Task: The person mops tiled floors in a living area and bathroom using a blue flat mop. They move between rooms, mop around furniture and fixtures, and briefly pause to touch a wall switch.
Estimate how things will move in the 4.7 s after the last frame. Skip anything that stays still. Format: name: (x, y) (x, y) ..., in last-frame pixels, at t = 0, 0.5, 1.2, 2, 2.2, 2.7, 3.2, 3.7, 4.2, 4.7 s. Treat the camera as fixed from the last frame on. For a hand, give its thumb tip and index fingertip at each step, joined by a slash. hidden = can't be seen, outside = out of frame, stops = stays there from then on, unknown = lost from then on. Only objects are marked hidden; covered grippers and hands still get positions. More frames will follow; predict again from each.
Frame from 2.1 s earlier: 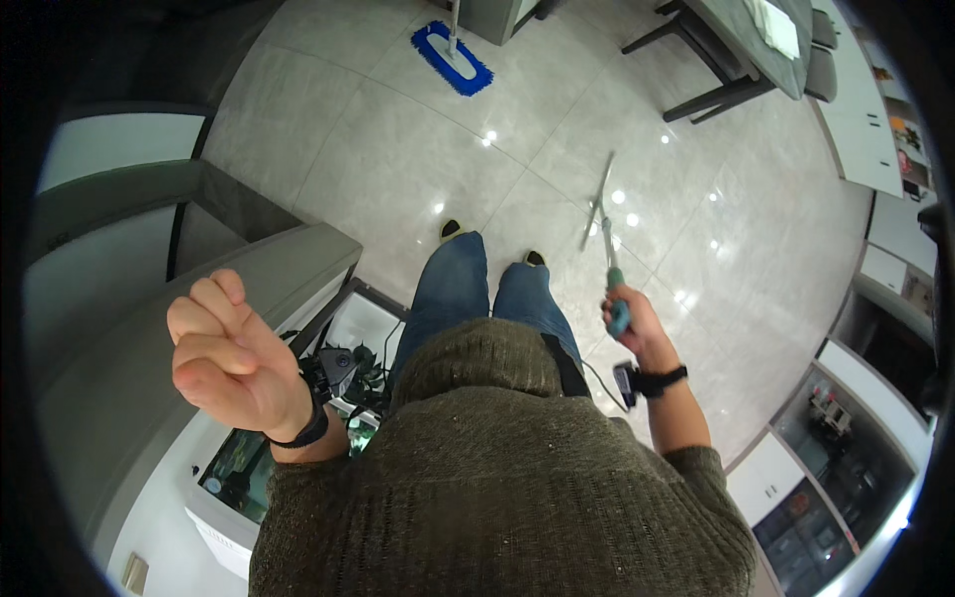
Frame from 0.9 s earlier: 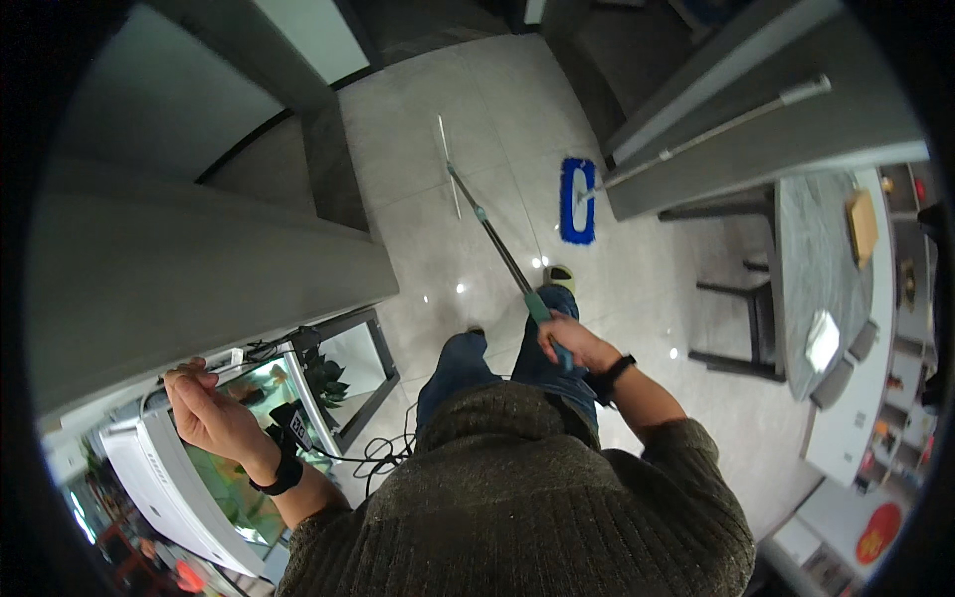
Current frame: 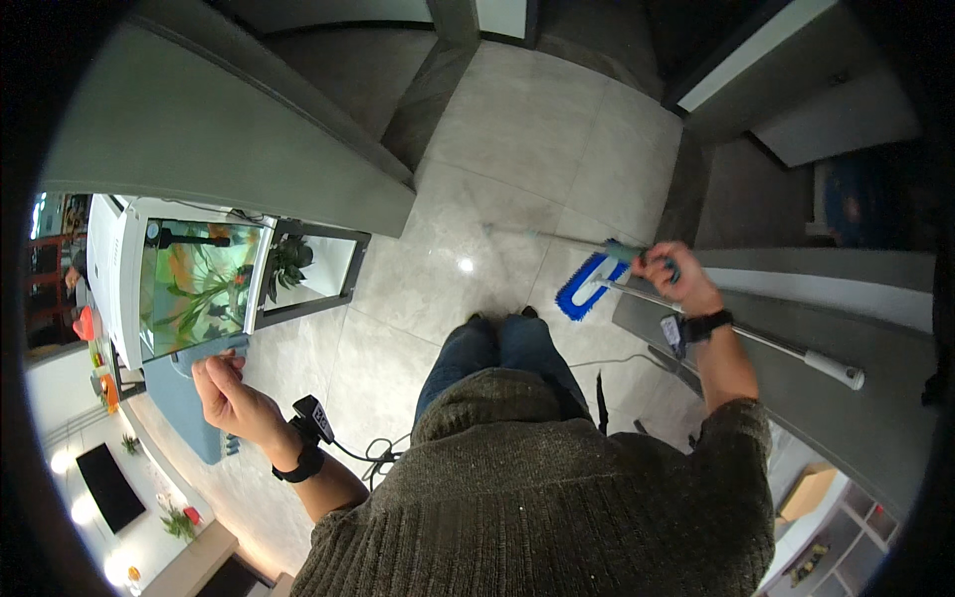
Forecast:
floor squeegee with green handle: (555, 237) (628, 138) (635, 179) (706, 65) (703, 52) (723, 77) outside outside outside outside
left hand: (208, 359)/(232, 365) (195, 304)/(224, 315) outside unknown
right hand: (652, 250)/(643, 258) (632, 211)/(635, 186) (675, 218)/(672, 207) (703, 86)/(698, 79) (721, 104)/(717, 98) (762, 148)/(760, 138) outside unknown

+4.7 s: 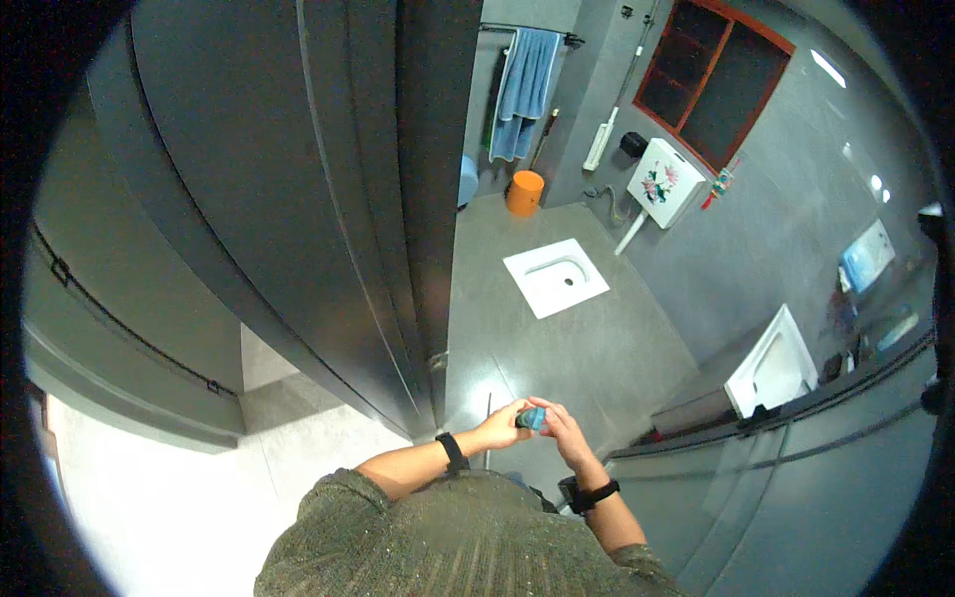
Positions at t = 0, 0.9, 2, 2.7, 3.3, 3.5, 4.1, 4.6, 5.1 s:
floor squeegee with green handle: (525, 422) (579, 447) (549, 397) (535, 426) (442, 495) (485, 461) (594, 344) (604, 305) (601, 286)
left hand: (533, 434)/(539, 412) (477, 424)/(481, 404) (339, 496)/(333, 487) (444, 580)/(432, 578) (491, 586)/(481, 585) (505, 568)/(495, 567) (577, 443)/(565, 443) (570, 406)/(559, 404) (578, 339)/(567, 336)
right hand: (548, 412)/(534, 401) (629, 461)/(622, 463) (635, 416)/(616, 400) (625, 377)/(590, 377) (504, 453)/(488, 450) (556, 403)/(538, 401) (656, 287)/(641, 286) (680, 268)/(669, 265) (660, 253)/(649, 250)

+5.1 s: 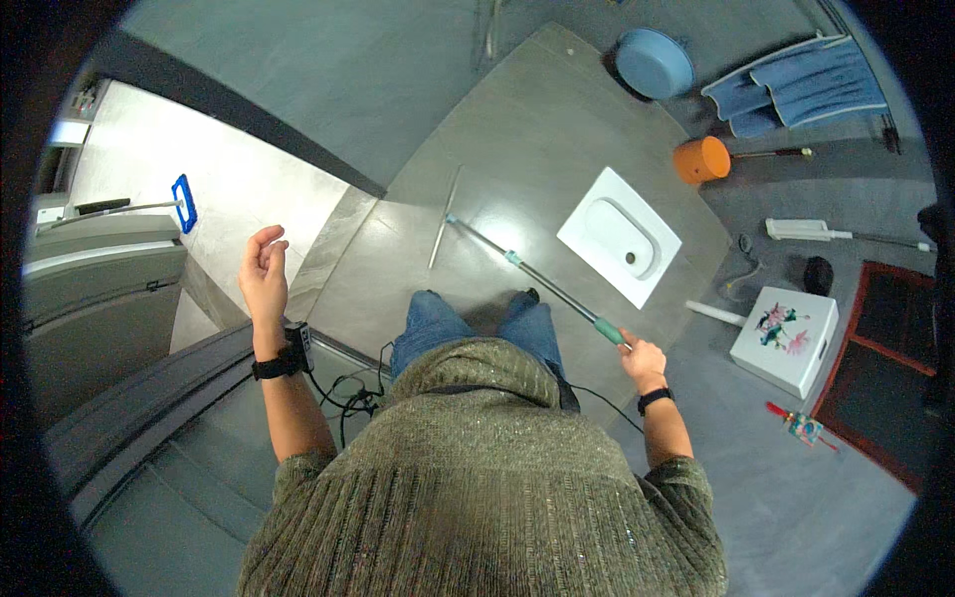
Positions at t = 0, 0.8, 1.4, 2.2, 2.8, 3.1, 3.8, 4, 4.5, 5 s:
floor squeegee with green handle: (533, 273) (689, 309) (741, 197) (720, 282) (732, 277) (746, 287) (760, 116) (748, 103) (767, 134) (775, 128)
left hand: (278, 244)/(278, 229) (514, 145)/(522, 134) (561, 32)/(564, 27) (630, 35)/(632, 34) (712, 79)/(715, 79) (749, 137)/(756, 137) (769, 123)/(764, 116) (759, 110)/(756, 101) (772, 143)/(762, 133) (776, 129)/(778, 126)
right hand: (623, 349)/(623, 331) (755, 381)/(752, 366) (784, 275)/(777, 258) (752, 380)/(749, 358) (723, 332)/(726, 314) (754, 359)/(751, 344) (792, 278)/(790, 280) (773, 287)/(766, 291) (766, 249)/(758, 255) (740, 217)/(729, 224)

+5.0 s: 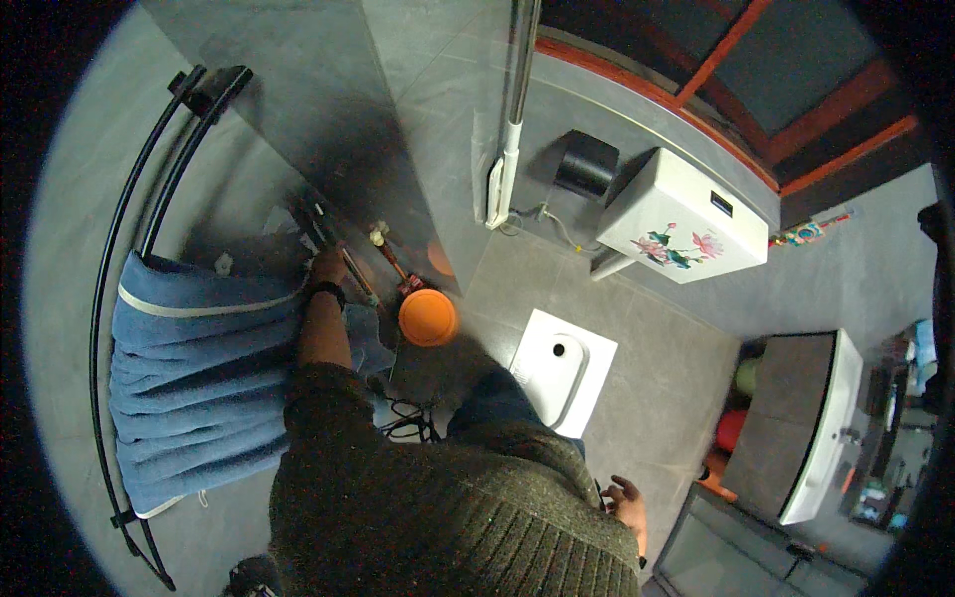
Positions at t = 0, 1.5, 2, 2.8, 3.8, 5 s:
left hand: (345, 259)/(334, 249) (681, 461)/(679, 460) (736, 516)/(735, 514) outside outside outside

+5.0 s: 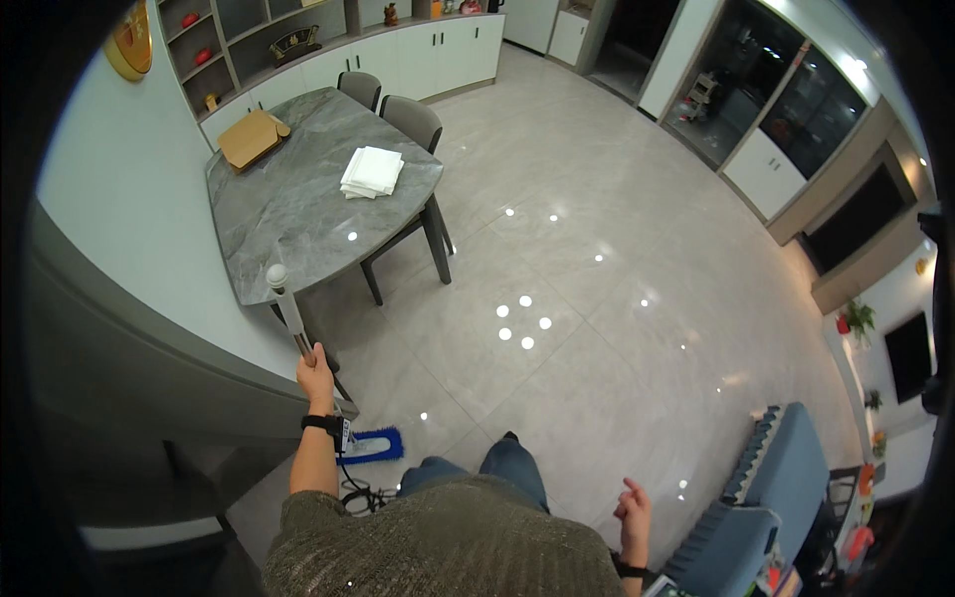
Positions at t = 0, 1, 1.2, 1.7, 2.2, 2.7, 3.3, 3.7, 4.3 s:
blue flat mop: (363, 445) (549, 220) (572, 199) (598, 184) (622, 166) (618, 136) (595, 98) (587, 89) (537, 54)
left hand: (316, 341)/(317, 359) (596, 99)/(593, 102) (621, 85)/(619, 87) (627, 60)/(624, 65) (603, 19)/(603, 20) (600, 8)/(598, 11) outside outside outside
right hand: (623, 494)/(626, 479) (668, 205)/(667, 199) (659, 182)/(657, 178) (609, 119)/(606, 125) (610, 116)/(611, 117) (607, 94)/(610, 93) (587, 64)/(590, 64) (578, 55)/(580, 54) (533, 28)/(536, 28)

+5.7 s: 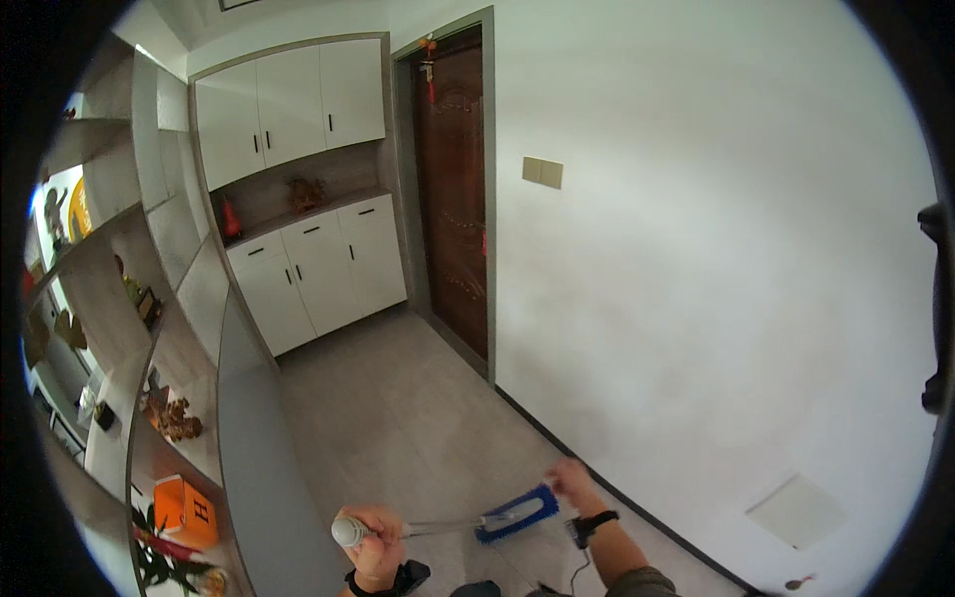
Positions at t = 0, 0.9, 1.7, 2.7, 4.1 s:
blue flat mop: (515, 515) (398, 295) (385, 247) stops
left hand: (373, 546)/(374, 528) (352, 291)/(344, 301) (366, 225)/(367, 239) (343, 242)/(345, 241) (352, 236)/(354, 236)
right hand: (552, 468)/(551, 467) (537, 177)/(538, 175) (380, 284)/(383, 287) (362, 284)/(365, 283) (374, 277)/(375, 278)

